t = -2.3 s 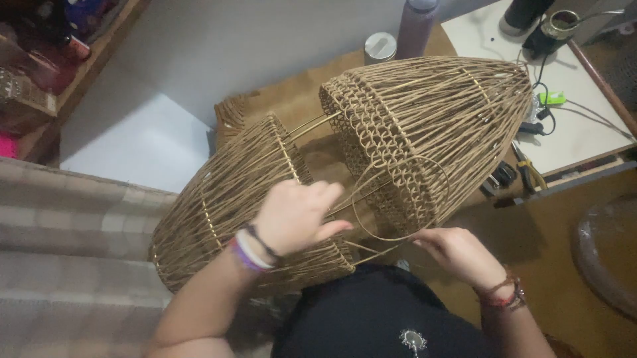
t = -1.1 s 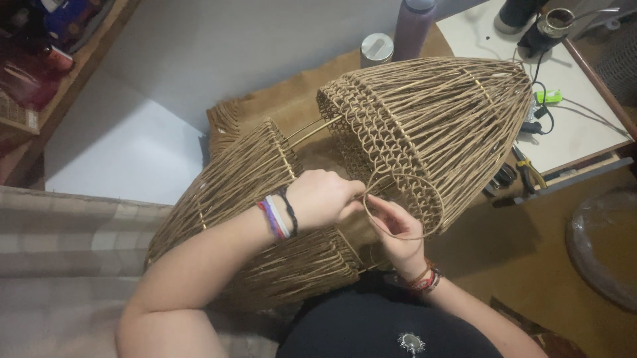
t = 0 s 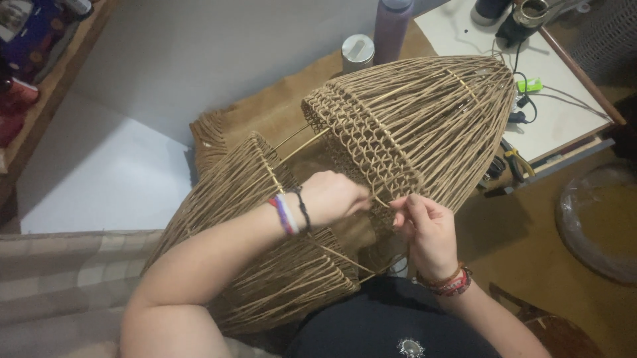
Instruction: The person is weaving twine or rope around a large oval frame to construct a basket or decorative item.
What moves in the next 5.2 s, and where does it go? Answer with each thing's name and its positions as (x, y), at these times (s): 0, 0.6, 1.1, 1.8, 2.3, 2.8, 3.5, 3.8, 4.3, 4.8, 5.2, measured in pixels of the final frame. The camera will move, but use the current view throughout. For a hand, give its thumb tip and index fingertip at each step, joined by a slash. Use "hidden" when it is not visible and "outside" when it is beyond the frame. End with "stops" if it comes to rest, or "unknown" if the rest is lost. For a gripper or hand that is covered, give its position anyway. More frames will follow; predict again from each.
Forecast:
long tan twine strand: (381, 203) (374, 203) (372, 204) (382, 210) (379, 210) (375, 204) (381, 202) (402, 247) (425, 247) (422, 247) (425, 251)
left hand: (369, 208)/(361, 206) (359, 221)/(355, 221) (361, 219)/(354, 219) (368, 236)/(365, 235) (397, 237)/(386, 212) (383, 202)/(388, 189) (382, 211)/(382, 203) (392, 240)/(409, 226) (416, 249)/(403, 242) (422, 253)/(408, 253) (404, 262)/(391, 262)
right hand: (411, 193)/(393, 201) (395, 195)/(384, 193) (386, 201)/(378, 197) (384, 196)/(378, 195) (407, 219)/(399, 211) (439, 205)/(414, 190) (387, 206)/(388, 205) (424, 262)/(419, 271) (445, 252)/(435, 234) (433, 270)/(427, 247) (509, 223)/(502, 208)

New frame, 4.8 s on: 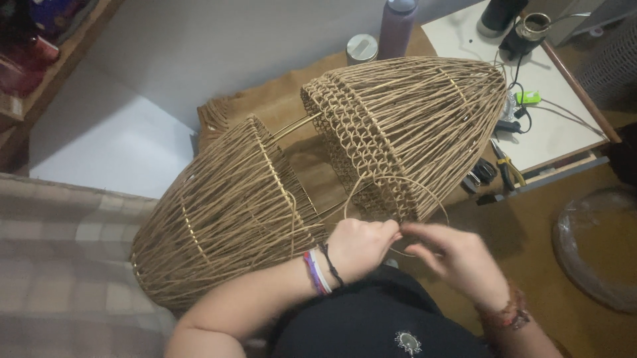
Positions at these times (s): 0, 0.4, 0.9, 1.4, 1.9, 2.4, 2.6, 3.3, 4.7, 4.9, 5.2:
long tan twine strand: (400, 231) (402, 235) (407, 218) (417, 223) (424, 218) (428, 220) (425, 221) (407, 231) (418, 223) (391, 224) (385, 232)
left hand: (400, 237)/(386, 237) (380, 242)/(368, 242) (388, 224)/(387, 230) (414, 230)/(402, 232) (401, 233)/(392, 238) (389, 235)/(376, 238) (405, 232)/(389, 233) (404, 236)/(386, 238) (385, 241)/(368, 239) (367, 201)/(365, 167) (361, 209)/(342, 219)
right hand: (408, 253)/(405, 231) (484, 215)/(478, 199) (447, 225)/(423, 202) (428, 238)/(428, 235) (481, 210)/(467, 201) (482, 211)/(474, 198) (461, 230)/(454, 221) (412, 254)/(413, 236) (465, 218)/(465, 215) (428, 222)/(419, 200) (402, 213)/(405, 200)

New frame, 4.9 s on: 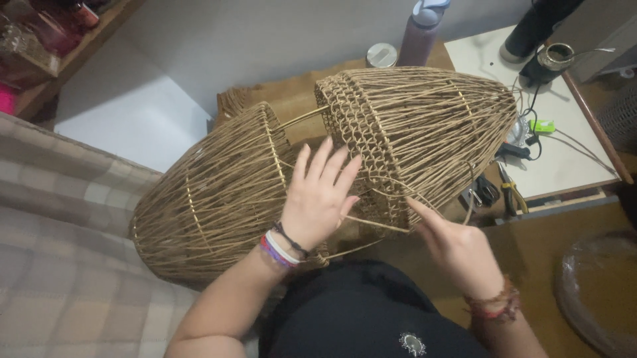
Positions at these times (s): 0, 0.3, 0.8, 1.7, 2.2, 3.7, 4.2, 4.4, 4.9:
long tan twine strand: (380, 225) (373, 232) (391, 222) (396, 223) (380, 264) (389, 227) (356, 185) (357, 191) (354, 185)
left hand: (359, 199)/(361, 164) (352, 204)/(333, 212) (380, 251)/(358, 249) (335, 231)/(322, 240) (377, 251)/(369, 250) (352, 196)/(331, 161) (359, 205)/(354, 205) (353, 204)/(355, 194) (362, 212)/(358, 189)
right hand: (417, 228)/(410, 205) (394, 217)/(398, 204) (428, 240)/(441, 238) (477, 221)/(480, 218) (383, 191)/(367, 154) (442, 231)/(453, 238) (454, 220)/(442, 215) (480, 216)/(469, 207) (468, 235)/(460, 225)

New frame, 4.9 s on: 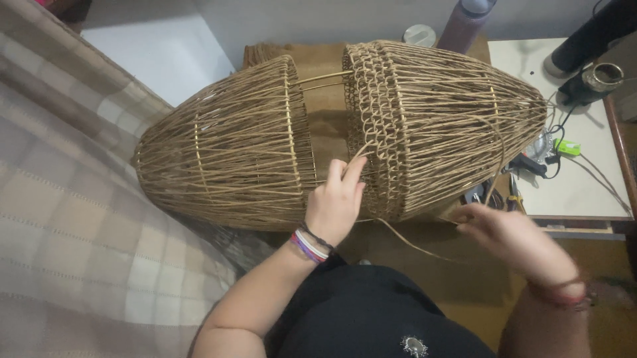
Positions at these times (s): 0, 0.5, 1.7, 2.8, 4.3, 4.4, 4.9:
long tan twine strand: (360, 155) (355, 161) (347, 192) (395, 200) (393, 199) (392, 206) (382, 212)
left hand: (362, 184)/(363, 160) (356, 178)/(346, 178) (332, 214)/(321, 221) (379, 194)/(370, 188) (389, 201)/(385, 197) (387, 206)/(377, 197) (344, 207)/(335, 210)
right hand: (461, 231)/(456, 220) (435, 219)/(467, 173) (383, 217)/(378, 206) (416, 216)/(421, 225) (391, 220)/(389, 200) (401, 215)/(399, 214) (452, 221)/(448, 225)

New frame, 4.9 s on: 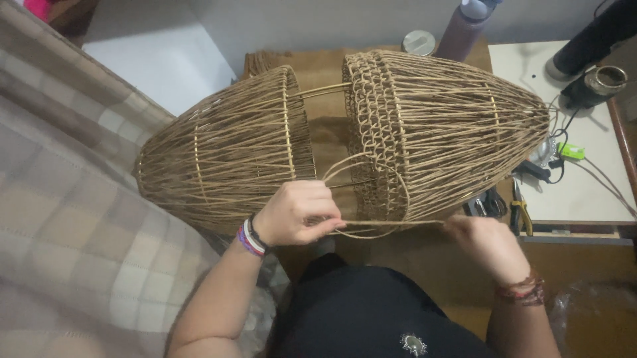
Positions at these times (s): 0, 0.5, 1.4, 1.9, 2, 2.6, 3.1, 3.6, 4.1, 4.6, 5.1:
long tan twine strand: (383, 223) (358, 211) (374, 207) (370, 198) (364, 192) (356, 173) (359, 172) (364, 171) (364, 178) (366, 173) (365, 185)
left hand: (344, 221)/(335, 222) (359, 224)/(337, 229) (368, 191)/(350, 174) (365, 165)/(354, 160) (353, 166)/(346, 164) (330, 174)/(325, 178) (336, 175)/(328, 176) (350, 172)/(344, 172) (336, 177)/(341, 182) (354, 171)/(352, 169) (355, 191)/(345, 190)
right hand: (454, 230)/(451, 233) (360, 229)/(360, 203) (413, 197)/(390, 217) (422, 189)/(402, 215) (422, 186)/(401, 211) (384, 183)/(376, 179) (394, 176)/(384, 172) (374, 175)/(370, 173) (378, 178)/(374, 176) (375, 179)/(370, 173) (377, 172)/(368, 172)

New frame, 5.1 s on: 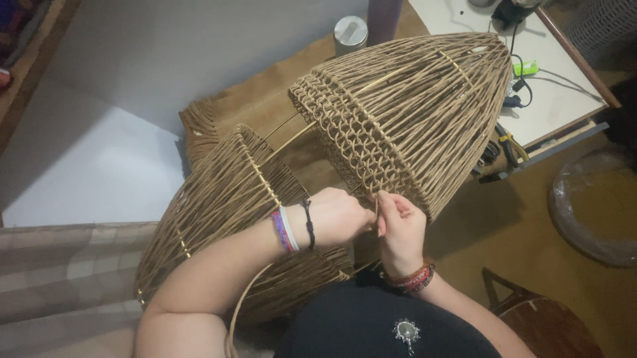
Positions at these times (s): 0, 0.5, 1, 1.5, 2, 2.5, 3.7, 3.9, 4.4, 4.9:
long tan twine strand: (377, 211) (361, 232) (372, 204) (382, 201) (385, 207) (431, 178) (441, 228) (420, 242) (425, 245) (428, 226)
left hand: (373, 223)/(360, 224) (391, 204)/(387, 193) (384, 208)/(388, 191) (383, 211)/(385, 211) (373, 222)/(374, 198) (386, 274)/(375, 268) (400, 252)/(387, 251) (417, 248)/(405, 247) (408, 247)/(394, 247) (410, 239)/(392, 236)
right hand: (382, 191)/(372, 194) (425, 217)/(411, 204) (431, 205)/(412, 190) (403, 198)/(404, 193) (392, 233)/(391, 236) (493, 202)/(492, 202) (498, 203)/(498, 196) (425, 253)/(428, 248) (452, 246)/(456, 245) (461, 234)/(454, 228)

